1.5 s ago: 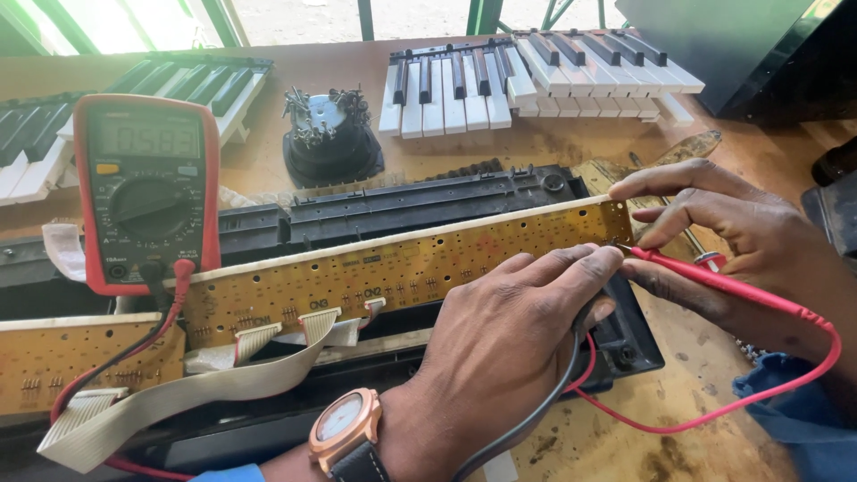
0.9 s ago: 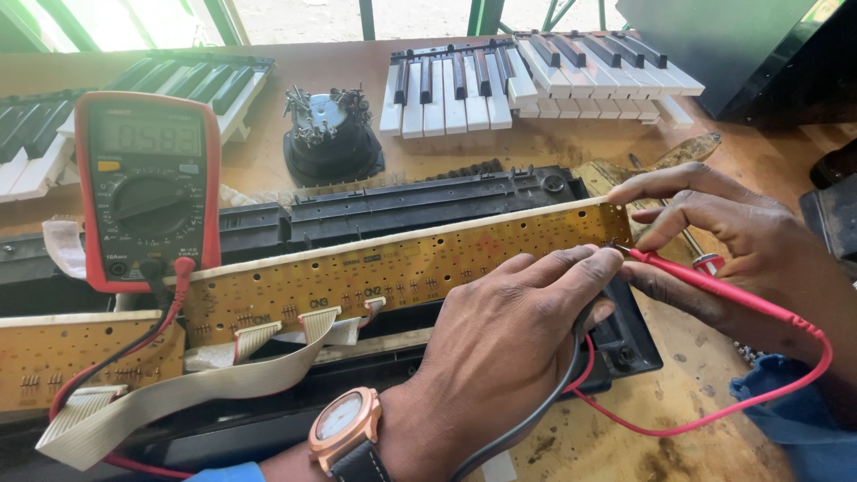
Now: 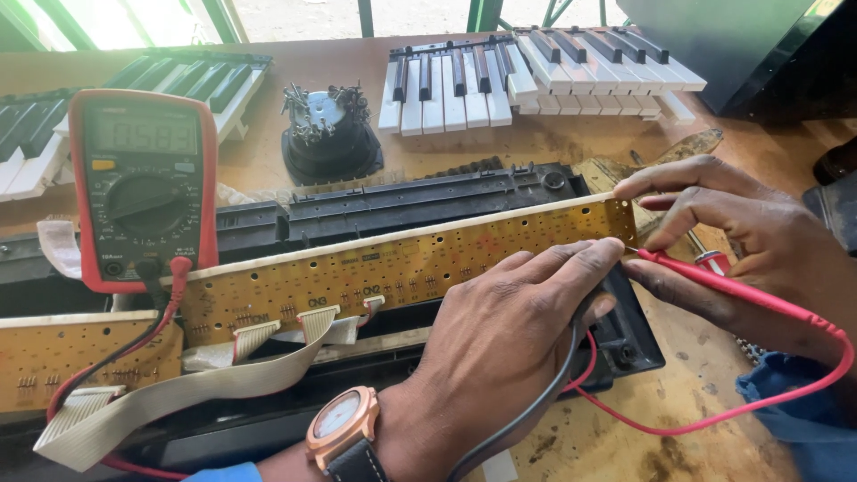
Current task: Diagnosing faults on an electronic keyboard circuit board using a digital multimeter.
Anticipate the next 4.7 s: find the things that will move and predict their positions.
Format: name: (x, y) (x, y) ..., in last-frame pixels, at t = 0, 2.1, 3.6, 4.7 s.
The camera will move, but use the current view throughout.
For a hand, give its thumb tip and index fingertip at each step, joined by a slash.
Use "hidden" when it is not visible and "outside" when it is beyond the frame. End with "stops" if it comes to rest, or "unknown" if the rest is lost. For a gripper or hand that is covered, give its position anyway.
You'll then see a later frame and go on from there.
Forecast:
red multimeter probe: (723, 284) (486, 330) (311, 385) (338, 372)
black multimeter probe: (584, 308) (219, 205) (4, 444) (25, 462)
left hand: (613, 298)/(620, 242) (201, 258)/(272, 167) outside/(75, 425) (35, 429)/(81, 430)
right hand: (629, 263)/(650, 265) (421, 326)/(412, 286) (251, 393)/(257, 357) (284, 390)/(281, 350)

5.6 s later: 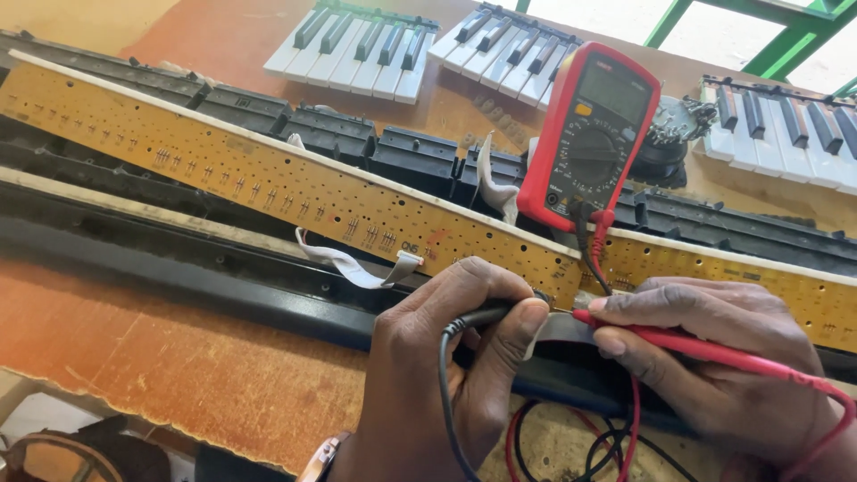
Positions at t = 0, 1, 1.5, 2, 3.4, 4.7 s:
red multimeter probe: (696, 348) (689, 354) (687, 375) (669, 365) (668, 363) (661, 362)
black multimeter probe: (493, 315) (493, 315) (467, 303) (473, 304) (473, 305) (467, 303)
left hand: (535, 300)/(529, 317) (533, 300)/(529, 330) (503, 285)/(507, 299) (512, 288)/(514, 307) (515, 286)/(513, 314) (503, 287)/(509, 308)
right hand: (605, 346)/(594, 312) (601, 344)/(596, 319) (598, 352)/(593, 310) (600, 362)/(595, 313) (595, 359)/(586, 314) (594, 358)/(588, 311)

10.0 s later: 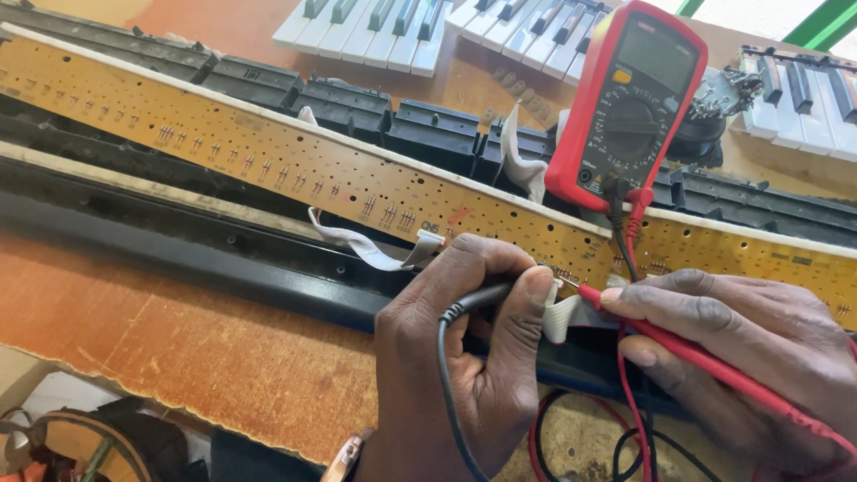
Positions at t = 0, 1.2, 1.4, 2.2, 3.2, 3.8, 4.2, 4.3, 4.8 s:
red multimeter probe: (694, 356) (691, 355) (691, 353) (688, 352) (683, 348) (679, 347) stops
black multimeter probe: (491, 295) (486, 293) (486, 295) (476, 289) (479, 292) (468, 290) stops
left hand: (536, 270)/(535, 292) (528, 270)/(531, 287) (529, 271)/(532, 287) (522, 267)/(525, 285) (520, 266)/(527, 288) (509, 266)/(514, 287) stops
right hand: (632, 351)/(604, 295) (630, 352)/(603, 294) (626, 350)/(603, 294) (634, 350)/(600, 290) (629, 340)/(592, 291) (625, 342)/(592, 288) (625, 340)/(587, 295) stops

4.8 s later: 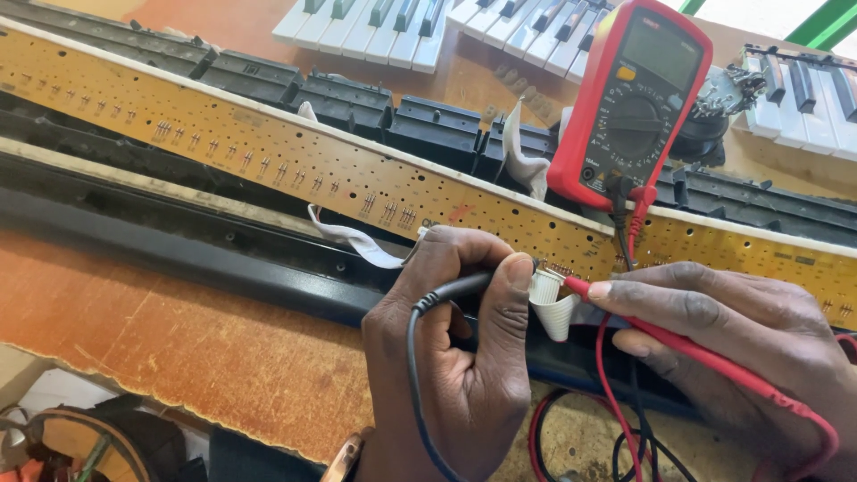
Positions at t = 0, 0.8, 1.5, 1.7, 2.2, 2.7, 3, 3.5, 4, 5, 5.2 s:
red multimeter probe: (680, 344) (693, 342) (687, 296) (662, 314) (647, 318) (637, 323) (638, 326) (639, 330) (633, 338) stops
black multimeter probe: (470, 284) (458, 275) (403, 238) (427, 243) (434, 247) (436, 250) (436, 251) stops
left hand: (515, 259)/(512, 283) (505, 256)/(511, 245) (441, 232)/(459, 226) (459, 240)/(469, 238) (469, 245)/(476, 243) (471, 248)/(476, 241) (473, 248)/(479, 245) (480, 247)/(483, 242) stops
right hand: (628, 339)/(592, 297) (643, 343)/(601, 281) (582, 266)/(589, 246) (577, 276)/(572, 257) (562, 283)/(543, 269) (551, 287)/(537, 268) (553, 295)/(536, 273) (554, 298)/(536, 271) (548, 302)/(532, 272) stops

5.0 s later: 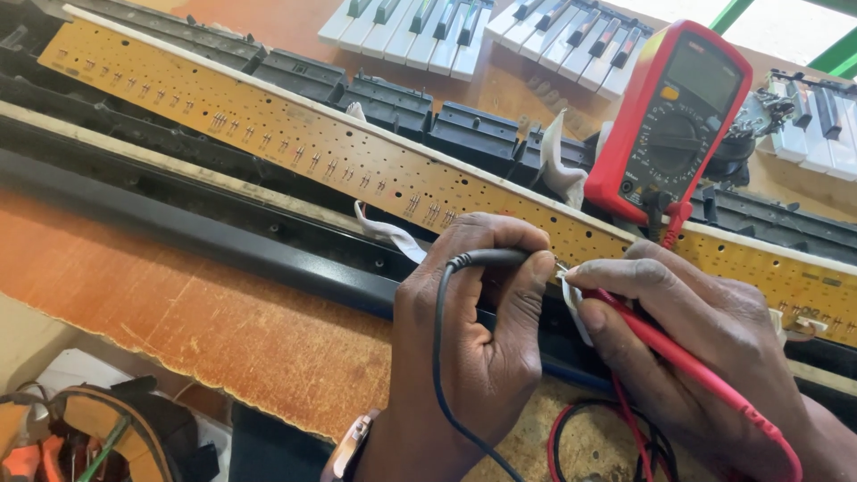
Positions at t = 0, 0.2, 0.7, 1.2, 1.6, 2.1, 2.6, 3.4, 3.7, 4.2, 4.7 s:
red multimeter probe: (669, 351) (671, 350) (674, 347) (664, 342) (659, 340) (661, 338) (657, 341) (662, 336) (659, 336) (658, 338) (657, 343)
black multimeter probe: (501, 257) (500, 257) (485, 256) (485, 257) (487, 260) (486, 260) (494, 261) (481, 255) stops
left hand: (539, 254)/(542, 256) (539, 255)/(542, 255) (527, 249)/(536, 249) (527, 252)/(534, 253) (525, 252)/(535, 256) (524, 253)/(531, 255) (535, 254)/(537, 259) (520, 245)/(529, 248) stops
right hand: (591, 313)/(573, 280) (590, 313)/(573, 278) (590, 316)/(591, 286) (581, 319)/(578, 282) (587, 319)/(580, 279) (593, 318)/(578, 277) (589, 323)/(576, 282) (589, 319)/(586, 282) (586, 319)/(580, 281) (587, 323)/(580, 285) (577, 321)/(570, 294)

